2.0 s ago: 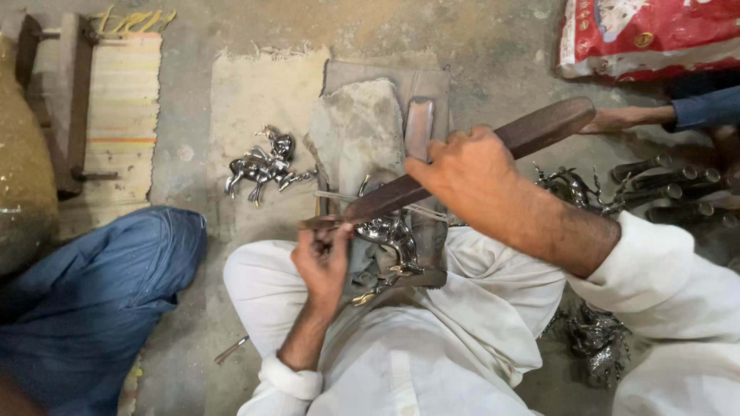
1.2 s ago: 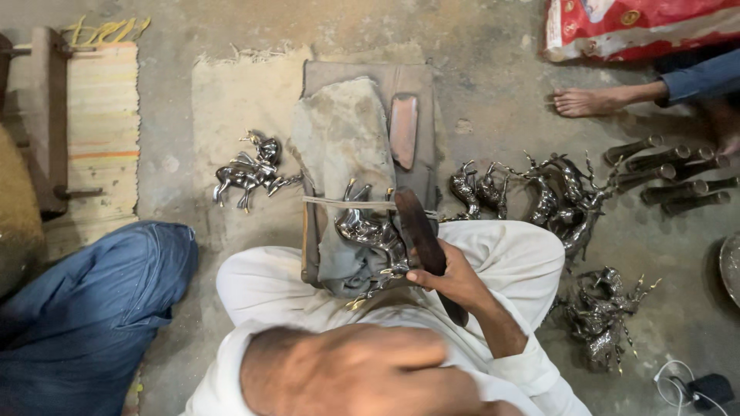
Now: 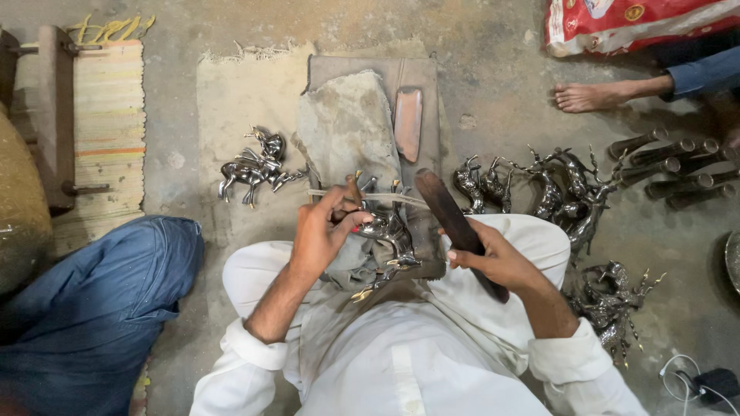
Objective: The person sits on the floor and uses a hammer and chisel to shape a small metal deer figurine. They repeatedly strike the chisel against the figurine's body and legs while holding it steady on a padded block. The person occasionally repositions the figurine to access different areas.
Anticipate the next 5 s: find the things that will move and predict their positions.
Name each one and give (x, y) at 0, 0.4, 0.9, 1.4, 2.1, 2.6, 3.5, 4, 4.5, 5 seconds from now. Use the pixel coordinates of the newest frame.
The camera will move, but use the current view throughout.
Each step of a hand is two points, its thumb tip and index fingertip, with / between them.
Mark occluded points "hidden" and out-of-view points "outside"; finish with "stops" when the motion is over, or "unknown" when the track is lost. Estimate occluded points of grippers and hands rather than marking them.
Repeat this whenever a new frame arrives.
dark wooden mallet stick: (460, 233) (466, 176) (486, 185) (504, 209) (505, 215) (498, 205) (452, 144) (468, 124) (507, 179) (520, 215)
small chisel: (354, 196) (353, 201) (376, 207) (393, 219) (398, 216) (395, 207) (343, 207) (366, 207) (385, 213) (373, 202)
left hand: (367, 216)/(354, 203) (368, 216)/(355, 202) (373, 220)/(383, 196) (368, 229)/(391, 212) (376, 228)/(401, 208) (378, 223)/(394, 203) (366, 216)/(351, 213) (370, 219)/(366, 199) (375, 227)/(385, 209) (374, 212)/(374, 195)
right hand: (449, 257)/(442, 234) (457, 187)/(457, 149) (487, 201)/(472, 165) (497, 221)/(501, 192) (491, 223)/(505, 198) (501, 222)/(494, 187) (446, 158)/(419, 141) (468, 152)/(474, 121) (499, 188)/(480, 166) (513, 226)/(497, 202)

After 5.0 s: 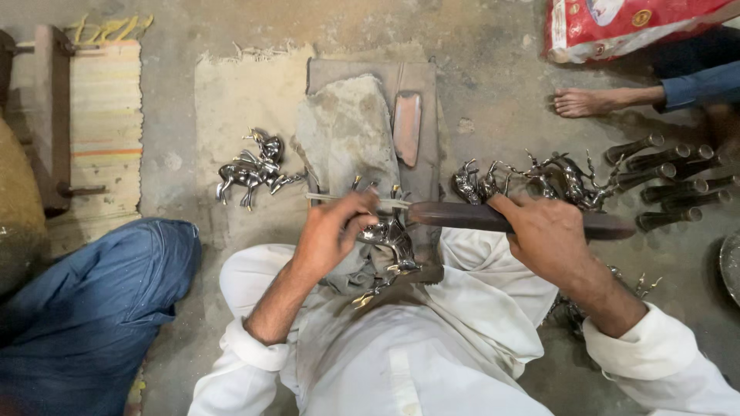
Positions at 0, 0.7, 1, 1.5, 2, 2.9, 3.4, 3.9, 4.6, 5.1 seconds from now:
dark wooden mallet stick: (518, 220) (493, 209) (498, 200) (486, 182) (433, 153) (501, 183) (485, 210) (492, 210) (485, 159) (460, 156)
small chisel: (372, 206) (401, 212) (402, 208) (379, 198) (349, 208) (394, 209) (385, 193) (408, 207) (385, 190) (351, 199)
left hand: (373, 216)/(373, 199) (390, 229)/(399, 209) (391, 227)/(399, 204) (379, 216)/(370, 198) (370, 221)/(352, 216) (389, 226)/(393, 201) (388, 218)/(381, 195) (394, 225)/(409, 204) (388, 216)/(380, 195) (373, 215)/(354, 210)
right hand: (511, 231)/(496, 206) (499, 221)/(496, 193) (495, 215)/(495, 186) (488, 196)/(470, 170) (440, 166)/(426, 131) (498, 198)/(487, 170) (479, 235)/(485, 207) (491, 224)/(491, 194) (488, 178)/(472, 150) (463, 170)/(446, 147)

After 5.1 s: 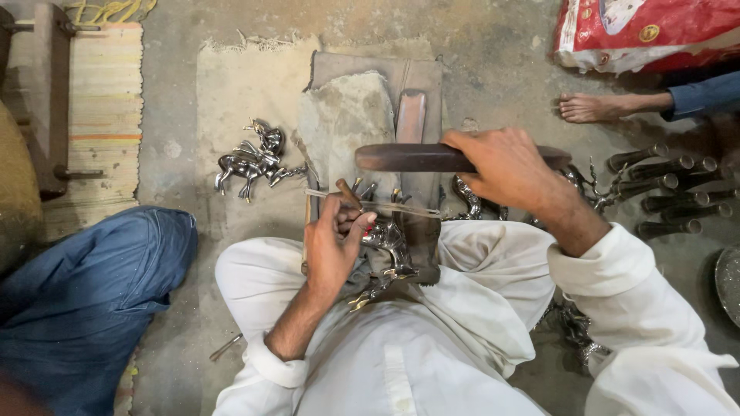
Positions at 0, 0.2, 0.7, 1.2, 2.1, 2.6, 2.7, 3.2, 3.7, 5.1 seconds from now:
dark wooden mallet stick: (462, 158) (427, 143) (477, 150) (490, 182) (488, 183) (468, 157) (469, 142) (422, 126) (438, 117) (479, 148)
small chisel: (350, 196) (352, 199) (376, 194) (386, 201) (399, 192) (379, 189) (374, 189) (355, 193) (368, 190) (392, 188)
left hand: (372, 213)/(353, 207) (371, 215)/(351, 211) (383, 214)/(370, 193) (385, 216)/(381, 194) (391, 219)/(397, 194) (381, 212)/(374, 188) (381, 212)/(371, 191) (373, 211)/(355, 200) (381, 213)/(367, 195) (386, 214)/(391, 189)
right hand: (464, 173)/(449, 148) (435, 158)/(425, 125) (481, 165)/(454, 139) (490, 198)/(476, 169) (483, 203)/(488, 175) (471, 172)/(455, 147) (471, 157)/(451, 131) (433, 144)/(421, 111) (448, 137)/(437, 106) (469, 175)/(480, 148)

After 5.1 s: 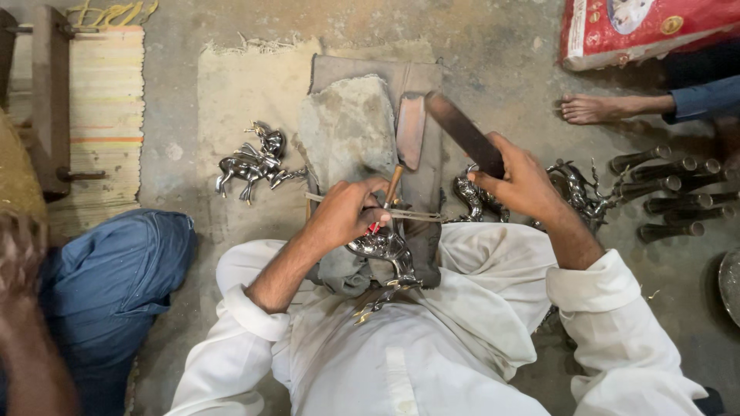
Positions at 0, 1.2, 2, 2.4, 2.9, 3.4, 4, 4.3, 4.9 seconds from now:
dark wooden mallet stick: (480, 150) (456, 137) (459, 152) (471, 169) (469, 213) (479, 195) (485, 219) (472, 196) (428, 136)
small chisel: (392, 191) (373, 203) (370, 214) (395, 214) (376, 208) (387, 208) (396, 214) (388, 209) (361, 212)
left hand: (387, 216)/(391, 191) (380, 229)/(371, 215) (382, 239)/(370, 223) (392, 238)/(393, 213) (379, 235)/(373, 209) (384, 239)/(383, 212) (388, 242)/(395, 216) (384, 234)/(387, 208) (373, 234)/(356, 219)
right hand: (469, 177)/(481, 150) (453, 157)/(449, 128) (456, 167)/(450, 146) (465, 193)/(474, 170) (463, 238)/(466, 211) (477, 210)/(470, 179) (482, 236)/(491, 211) (470, 210)/(472, 187) (433, 156)/(429, 129)

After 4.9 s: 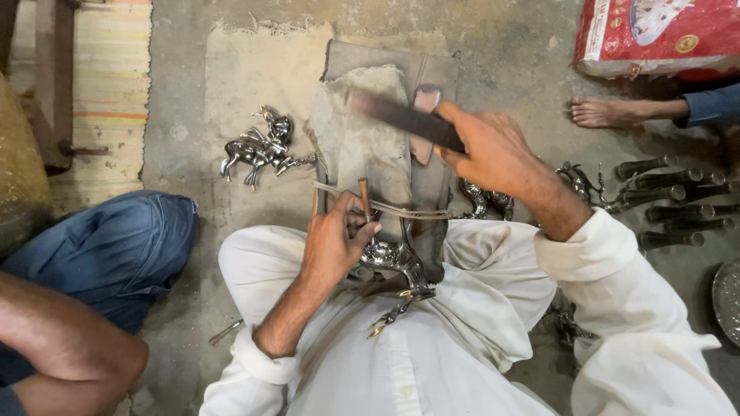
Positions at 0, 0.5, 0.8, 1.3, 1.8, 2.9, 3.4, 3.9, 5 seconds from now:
dark wooden mallet stick: (439, 131) (455, 150) (473, 170) (497, 193) (475, 184) (448, 154) (437, 240) (422, 248) (457, 244)
small chisel: (367, 203) (371, 205) (386, 206) (400, 215) (385, 203) (350, 213) (327, 191) (331, 184) (361, 161)
metal deer figurine: (393, 257) (393, 257) (393, 257) (393, 257) (393, 257) (393, 257) (385, 255) (376, 229) (380, 230)
left hand: (378, 227)/(361, 211) (380, 228)/(369, 210) (386, 232)/(381, 209) (392, 238)/(398, 212) (382, 230)/(377, 204) (370, 233)/(352, 224) (339, 212)/(331, 196) (338, 208)/(331, 191) (363, 193)/(364, 172)
right hand: (443, 152)/(441, 124) (449, 167)/(448, 139) (481, 186)/(467, 159) (485, 215)/(492, 193) (477, 196)/(468, 173) (447, 169)/(416, 151) (427, 284)/(433, 261) (401, 270)/(413, 266) (437, 253)/(436, 243)

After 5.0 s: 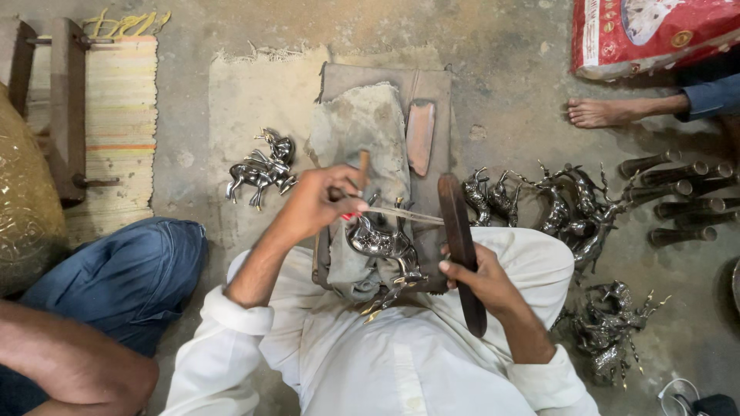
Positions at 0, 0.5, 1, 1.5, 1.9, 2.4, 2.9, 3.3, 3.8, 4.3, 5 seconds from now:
dark wooden mallet stick: (462, 252) (483, 212) (478, 172) (447, 154) (459, 190) (487, 228) (483, 251) (484, 209) (470, 160) (469, 162) (471, 186)
small chisel: (362, 176) (400, 194) (381, 190) (359, 201) (390, 205) (406, 220) (400, 220) (392, 211) (378, 208) (372, 213) (370, 214)
grey cord strap: (391, 211) (399, 213) (406, 213) stops
left hand: (365, 207)/(365, 187) (384, 215)/(398, 191) (379, 216)/(376, 195) (369, 220)/(356, 209) (384, 230)/(385, 208) (388, 238)/(404, 217) (384, 237)/(397, 224) (384, 233)/(387, 214) (376, 234)/(371, 214) (374, 239)/(366, 221) (374, 238)/(368, 221)
right hand: (443, 262)/(442, 252) (458, 234)/(467, 213) (466, 191)/(472, 165) (442, 163)/(427, 140) (448, 212)/(455, 189) (481, 237)/(487, 212) (480, 264)/(485, 243) (479, 220)/(481, 190) (466, 189)/(467, 166) (469, 185)/(464, 157) (470, 203)/(464, 180)

